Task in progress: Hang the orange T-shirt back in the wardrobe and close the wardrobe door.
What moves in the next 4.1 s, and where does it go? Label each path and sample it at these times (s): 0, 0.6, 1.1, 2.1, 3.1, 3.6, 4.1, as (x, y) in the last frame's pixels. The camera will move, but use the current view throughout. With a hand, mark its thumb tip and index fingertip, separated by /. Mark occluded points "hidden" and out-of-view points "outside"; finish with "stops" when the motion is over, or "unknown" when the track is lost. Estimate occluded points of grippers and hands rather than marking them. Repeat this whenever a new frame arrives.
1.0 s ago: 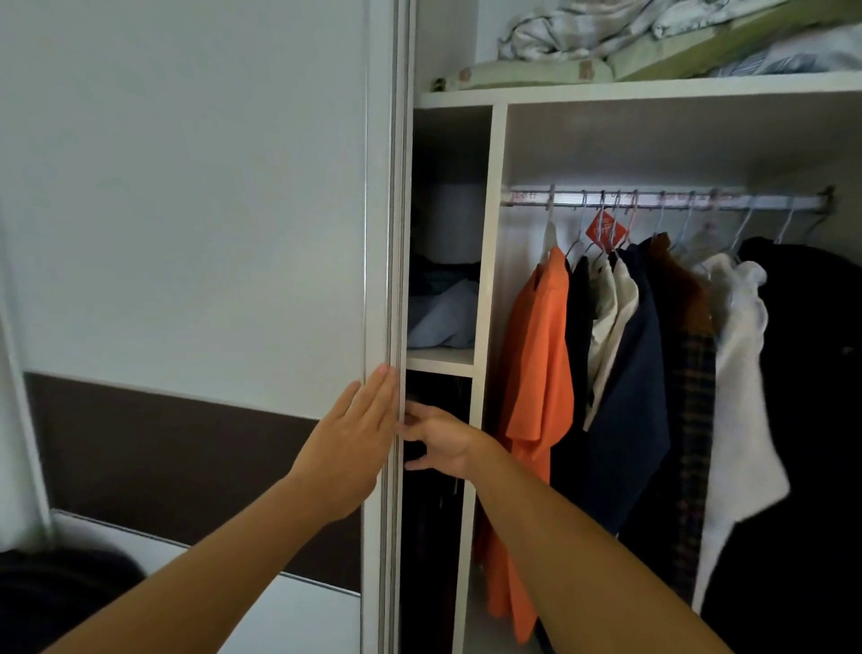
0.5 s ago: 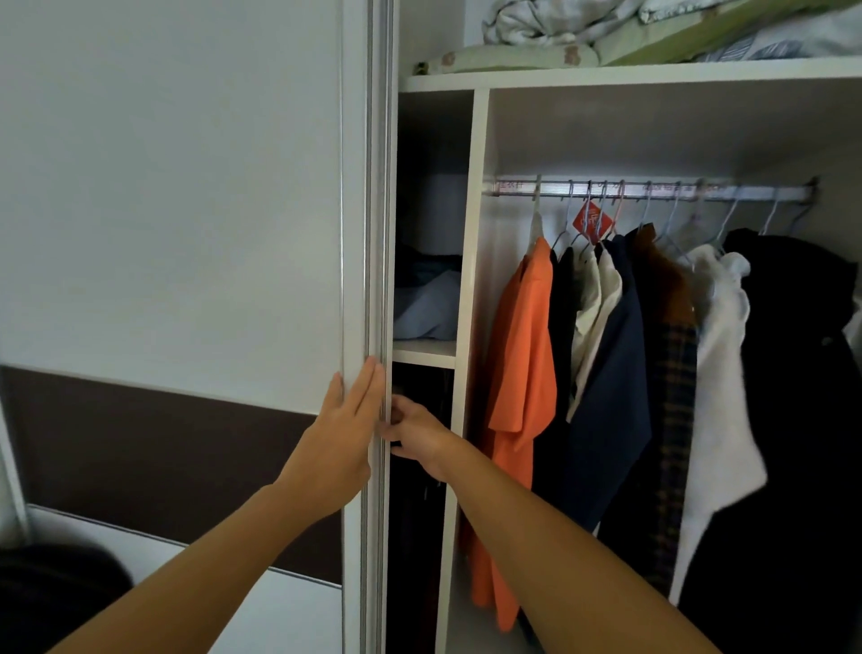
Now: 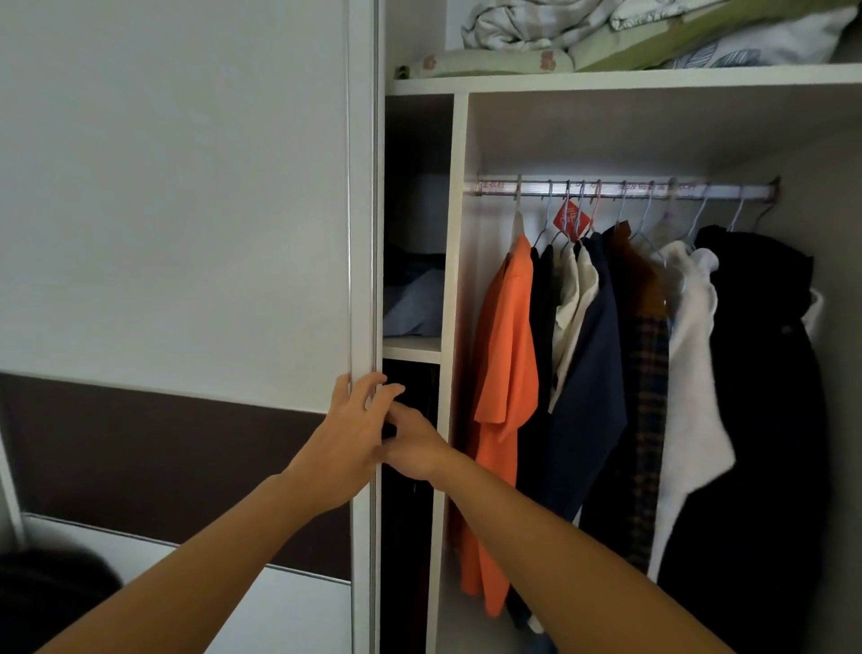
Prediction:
white sliding wardrobe door with brown stripe: (183, 324) (235, 323) (348, 334) (518, 353) (589, 365) (599, 370) (585, 364)
left hand: (355, 448)/(396, 386) (426, 454)/(469, 401) (520, 472)/(552, 397) (643, 523)/(667, 446) (652, 546)/(679, 459) (642, 535)/(678, 454) (561, 497)/(580, 407)
right hand: (356, 452)/(368, 400) (428, 435)/(432, 424) (516, 454)/(540, 447) (746, 495)/(807, 411) outside outside outside

